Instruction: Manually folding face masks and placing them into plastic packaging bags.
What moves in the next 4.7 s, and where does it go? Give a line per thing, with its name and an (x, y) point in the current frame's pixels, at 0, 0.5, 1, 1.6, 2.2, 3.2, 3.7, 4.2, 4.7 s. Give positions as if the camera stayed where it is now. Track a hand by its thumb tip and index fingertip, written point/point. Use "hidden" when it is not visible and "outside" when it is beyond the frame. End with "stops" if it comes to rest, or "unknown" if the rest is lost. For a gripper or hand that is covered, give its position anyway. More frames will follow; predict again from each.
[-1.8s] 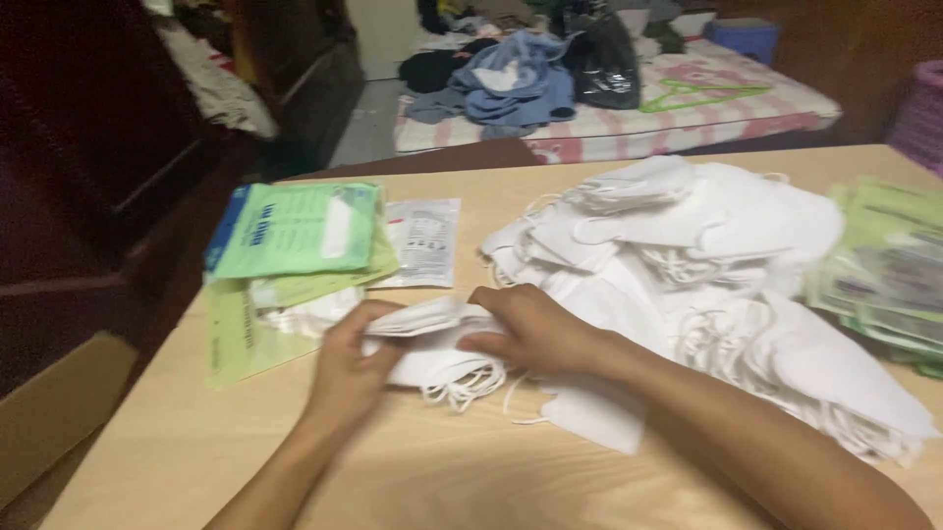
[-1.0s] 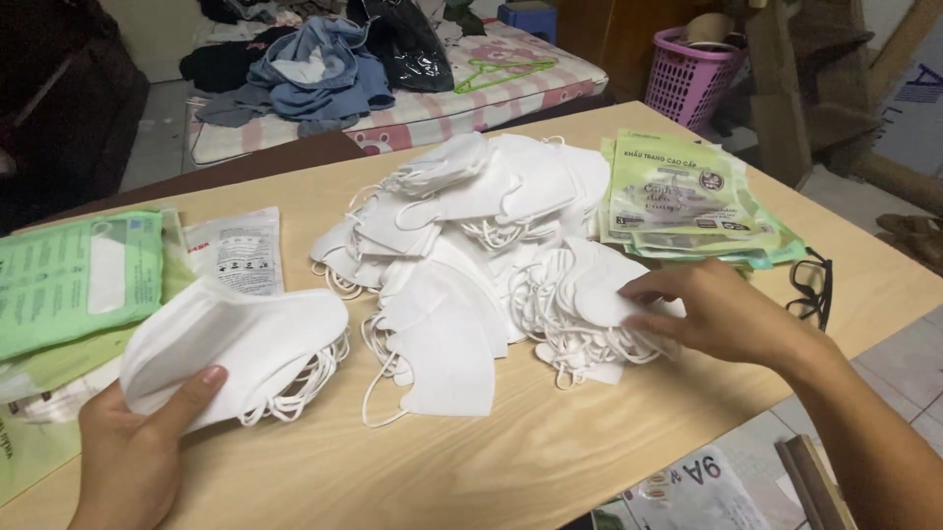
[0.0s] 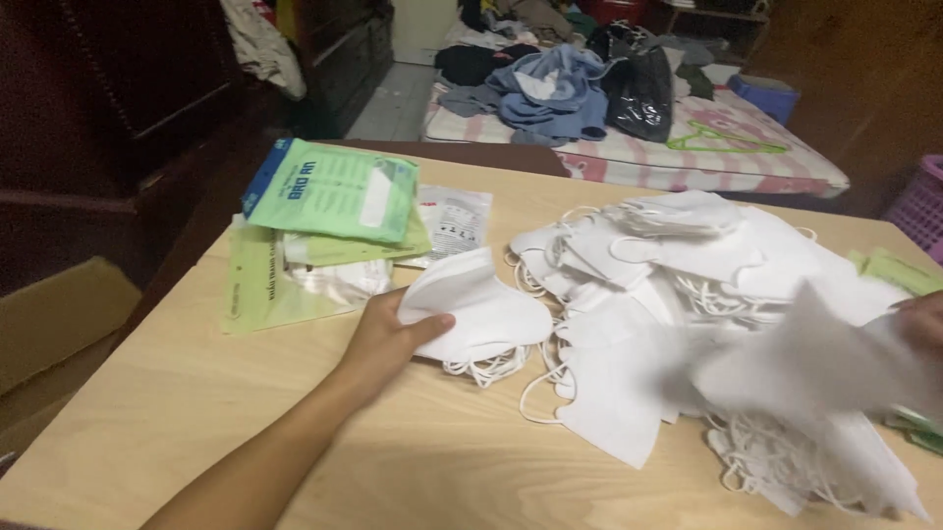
stack of white face masks: (471, 314) (442, 308) (486, 329) (478, 333) (471, 303) (493, 366) (486, 379) stops
single white face mask: (672, 373) (506, 323) (491, 322) (479, 338) (475, 303) hidden hidden hidden hidden
left hand: (453, 319)/(452, 298) (459, 326)/(457, 307) (467, 312)/(463, 297) (473, 328)/(455, 304) (458, 270)/(443, 245) (507, 309)/(488, 328) (496, 319)/(480, 337) stops

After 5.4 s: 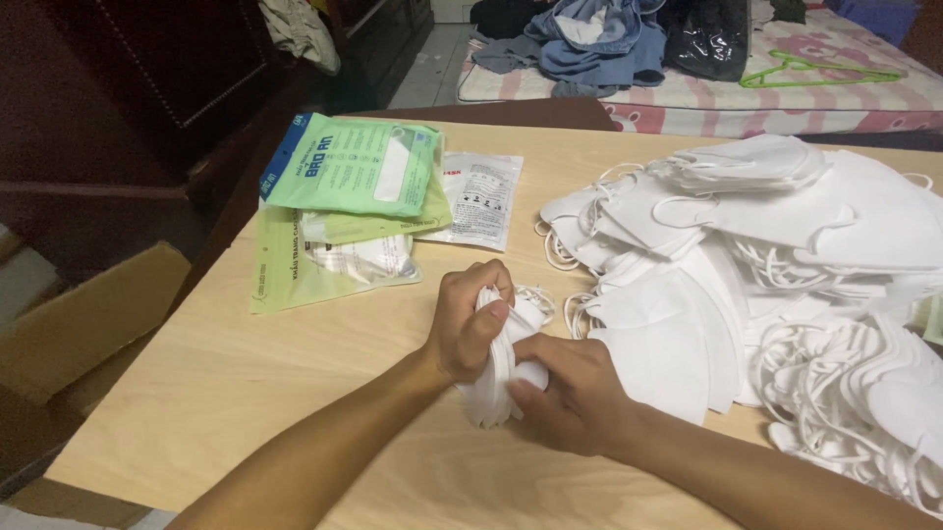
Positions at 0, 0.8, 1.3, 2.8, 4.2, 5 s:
stack of white face masks: (495, 365) (503, 363) (499, 363) (512, 361) stops
left hand: (503, 301)/(504, 310) (507, 300)/(507, 309) (509, 305)/(507, 310) (502, 299)/(512, 293) (507, 303)/(521, 293) (509, 305)/(524, 289)
right hand: (514, 378)/(510, 369) (537, 355)/(541, 314) (520, 367)/(520, 370) (546, 349)/(531, 333) (539, 362)/(524, 366) (536, 357)/(544, 320)

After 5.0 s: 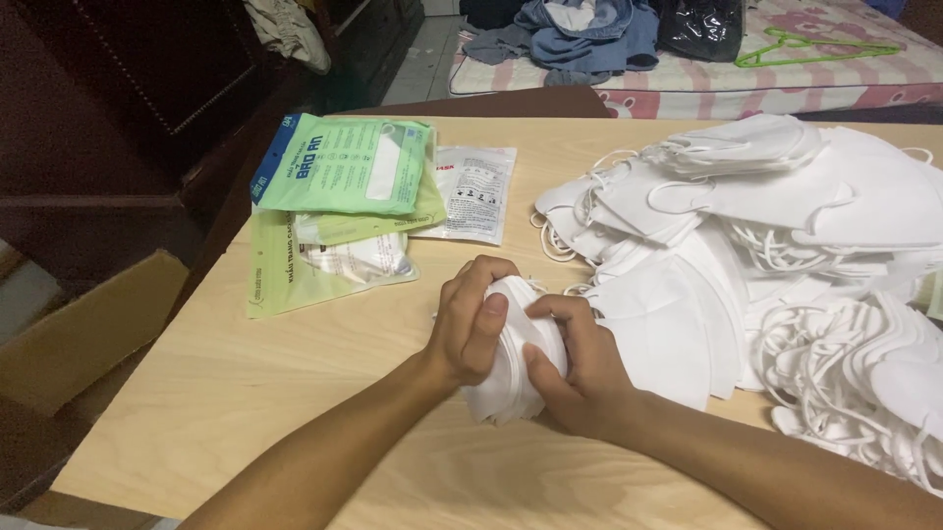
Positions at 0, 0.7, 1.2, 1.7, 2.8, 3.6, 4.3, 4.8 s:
right hand: (531, 349)/(538, 312) (523, 351)/(515, 356) (528, 353)/(536, 318) (524, 356)/(513, 356) (542, 355)/(527, 349) (521, 363)/(530, 356) (513, 365)/(522, 362) (535, 348)/(539, 343)

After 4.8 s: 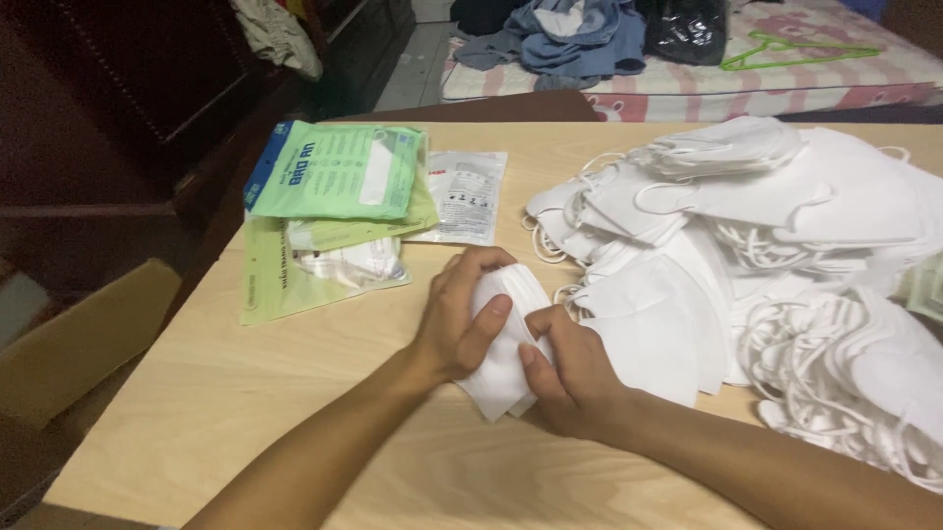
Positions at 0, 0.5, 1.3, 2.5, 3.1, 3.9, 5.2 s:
stack of white face masks: (504, 342) (509, 280) (528, 297) (507, 289) (489, 261) (509, 278) (517, 282)
single white face mask: (896, 375) (896, 375) hidden (787, 251) (518, 255) (510, 281) hidden
left hand: (505, 301)/(509, 265) (512, 272)/(466, 204) (498, 285)/(491, 262) (464, 282)/(481, 257) (452, 236)/(470, 231) (503, 286)/(499, 252) (498, 284)/(510, 221)
right hand: (527, 347)/(531, 342) (536, 286)/(550, 232) (735, 308)/(761, 253) outside (564, 266)/(576, 260) (511, 296)/(539, 241) (517, 313)/(518, 235)

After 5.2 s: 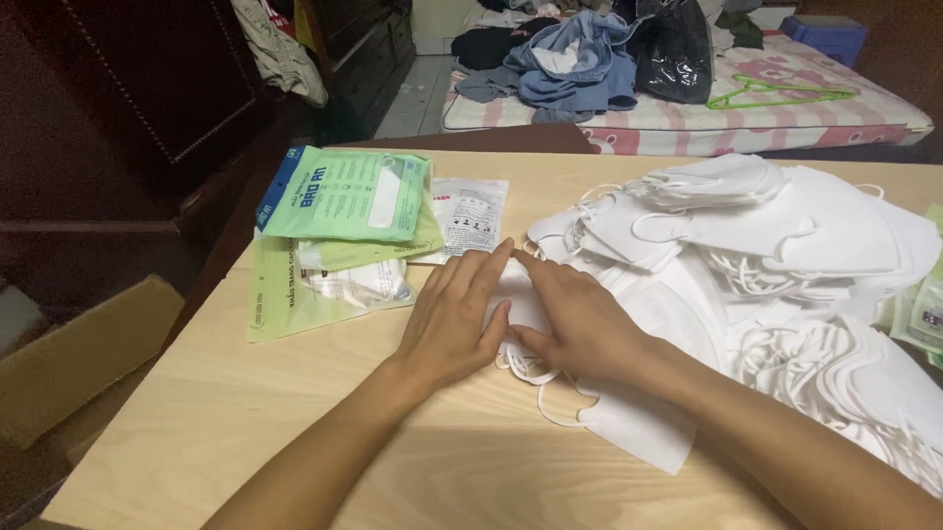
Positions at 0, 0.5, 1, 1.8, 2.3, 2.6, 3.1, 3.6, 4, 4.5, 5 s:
stack of white face masks: (516, 302) (513, 269) (474, 350) (476, 363) (475, 362) (474, 368) (478, 370) stops
left hand: (497, 304)/(510, 244) (461, 231)/(439, 212) (474, 276)/(453, 289) (483, 297)/(468, 304) (485, 298)/(475, 303) (497, 308)/(480, 308) (493, 307)/(482, 308) (479, 296)/(479, 306) (481, 300)/(482, 305) stops
right hand: (515, 331)/(517, 258) (522, 272)/(536, 247) (484, 396)/(478, 362) (511, 330)/(492, 367) (513, 336)/(510, 316) (500, 349)/(486, 358) (505, 350)/(503, 342) (516, 348)/(499, 352) (499, 352)/(491, 356) (510, 352)/(512, 330) (503, 357)/(493, 366)

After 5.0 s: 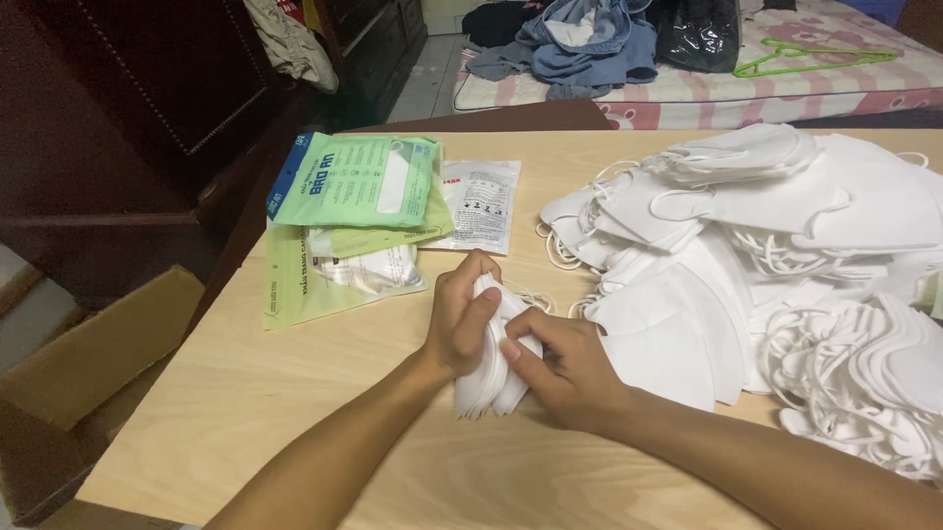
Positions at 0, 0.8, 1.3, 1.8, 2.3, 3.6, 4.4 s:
right hand: (515, 342)/(505, 351) (524, 346)/(526, 333) (516, 341)/(503, 346) (518, 348)/(522, 335) (527, 349)/(510, 351) (513, 344)/(506, 357) (519, 352)/(513, 349)

